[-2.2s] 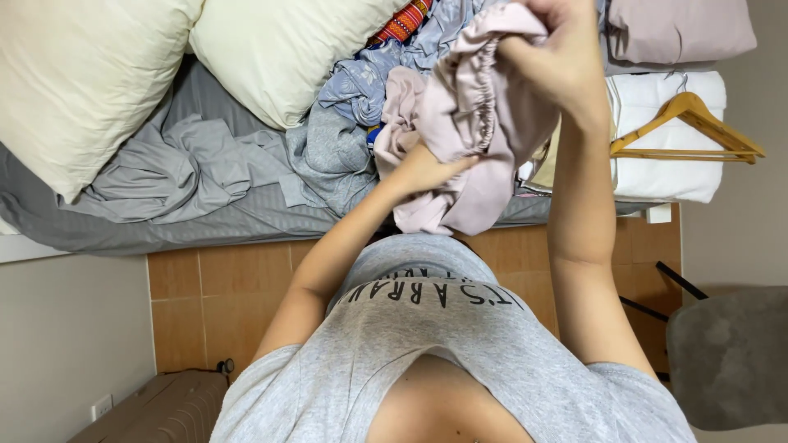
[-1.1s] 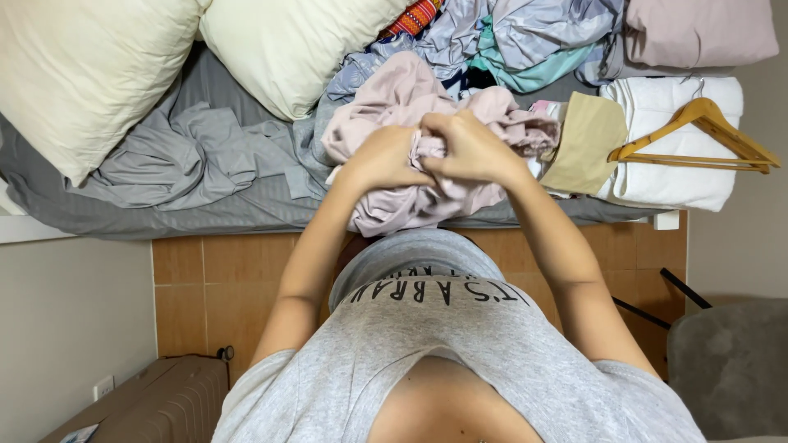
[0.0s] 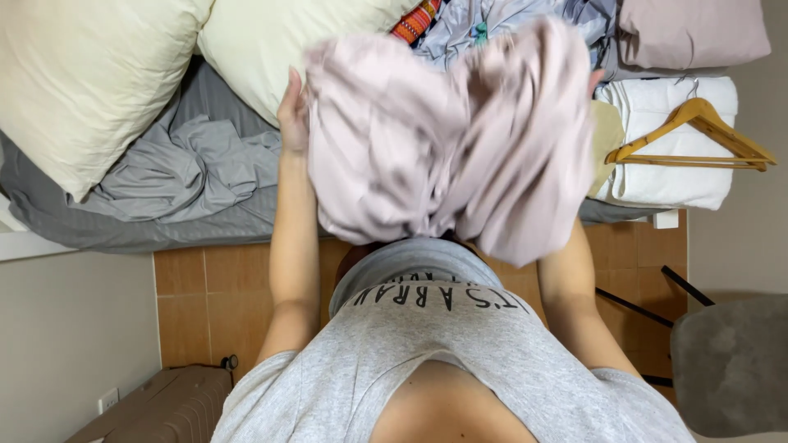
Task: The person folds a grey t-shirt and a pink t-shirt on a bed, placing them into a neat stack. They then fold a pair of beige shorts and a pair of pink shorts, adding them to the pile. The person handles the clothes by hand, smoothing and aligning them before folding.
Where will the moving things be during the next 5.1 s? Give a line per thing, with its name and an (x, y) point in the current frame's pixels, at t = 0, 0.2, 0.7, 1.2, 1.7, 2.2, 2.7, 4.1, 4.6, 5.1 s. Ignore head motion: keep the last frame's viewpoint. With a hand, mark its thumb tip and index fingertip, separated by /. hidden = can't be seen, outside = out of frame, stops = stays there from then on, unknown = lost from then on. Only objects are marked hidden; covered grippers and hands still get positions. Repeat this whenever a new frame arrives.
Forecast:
pale pink fitted sheet: (443, 145) (429, 140) (402, 123) (421, 141) (420, 113) (436, 78) (410, 89) (426, 85) (430, 103) (400, 80)
left hand: (312, 90)/(334, 79) (339, 130)/(344, 130) (290, 133)/(297, 98) (326, 139)/(317, 105) (326, 91)/(315, 59) (290, 14)/(312, 33) (373, 27)/(390, 12) (401, 101)/(425, 83) (441, 121)/(452, 106) (427, 155)/(439, 119)
right hand: (510, 146)/(489, 128) (518, 118)/(497, 107) (533, 121)/(519, 104) (529, 128)/(531, 123) (535, 103)/(541, 86) (593, 60)/(583, 42) (424, 160)/(435, 116) (464, 135)/(467, 144) (371, 229)/(373, 171) (443, 121)/(477, 84)

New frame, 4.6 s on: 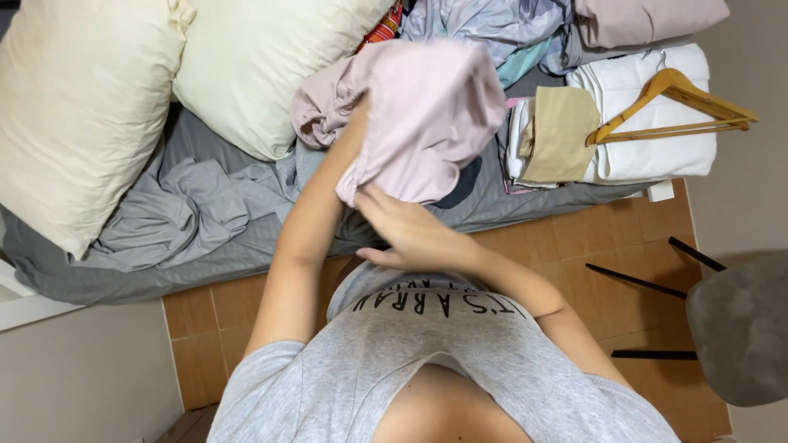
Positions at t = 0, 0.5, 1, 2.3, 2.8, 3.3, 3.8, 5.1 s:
pale pink fitted sheet: (406, 117) (373, 100) (395, 103) (400, 132) (377, 148) (402, 129) (398, 139) (406, 138)
left hand: (423, 130)/(432, 114) (413, 167)/(420, 129) (412, 204)/(410, 155) (386, 173)/(389, 160) (404, 210)/(404, 181) (321, 159)/(312, 144) (289, 166)/(305, 148) (392, 150)/(364, 109)
right hand: (361, 252)/(355, 196) (418, 135)/(446, 94) (447, 95)/(442, 87) (463, 90)/(468, 63) (413, 191)/(395, 140) (518, 88)/(520, 70) (595, 66)/(598, 46) (500, 155)/(488, 146)

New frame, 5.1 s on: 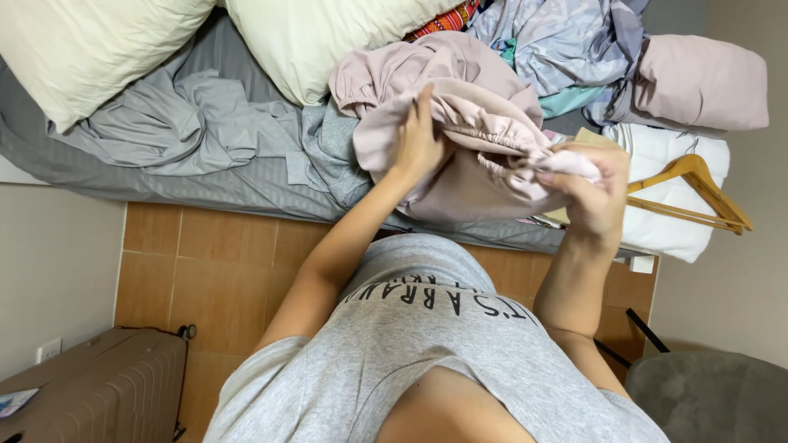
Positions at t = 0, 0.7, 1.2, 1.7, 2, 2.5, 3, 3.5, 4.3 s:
pale pink fitted sheet: (462, 129) (463, 132) (450, 139) (449, 149) (458, 134) (459, 135) (441, 129) (445, 131) (478, 143)
left hand: (434, 137)/(425, 87) (365, 99)/(371, 111) (448, 98)/(459, 73) (436, 111)/(423, 125) (466, 141)/(446, 109) (358, 136)/(362, 101) (237, 43)/(222, 17) (195, 18)/outside (486, 130)/(483, 118)
right hand: (557, 175)/(549, 163) (661, 115)/(661, 108) (492, 164)/(496, 162) (524, 163)/(519, 166) (535, 140)/(522, 138) (570, 121)/(555, 109) (637, 138)/(653, 114) (723, 144)/(715, 137) (572, 214)/(547, 191)

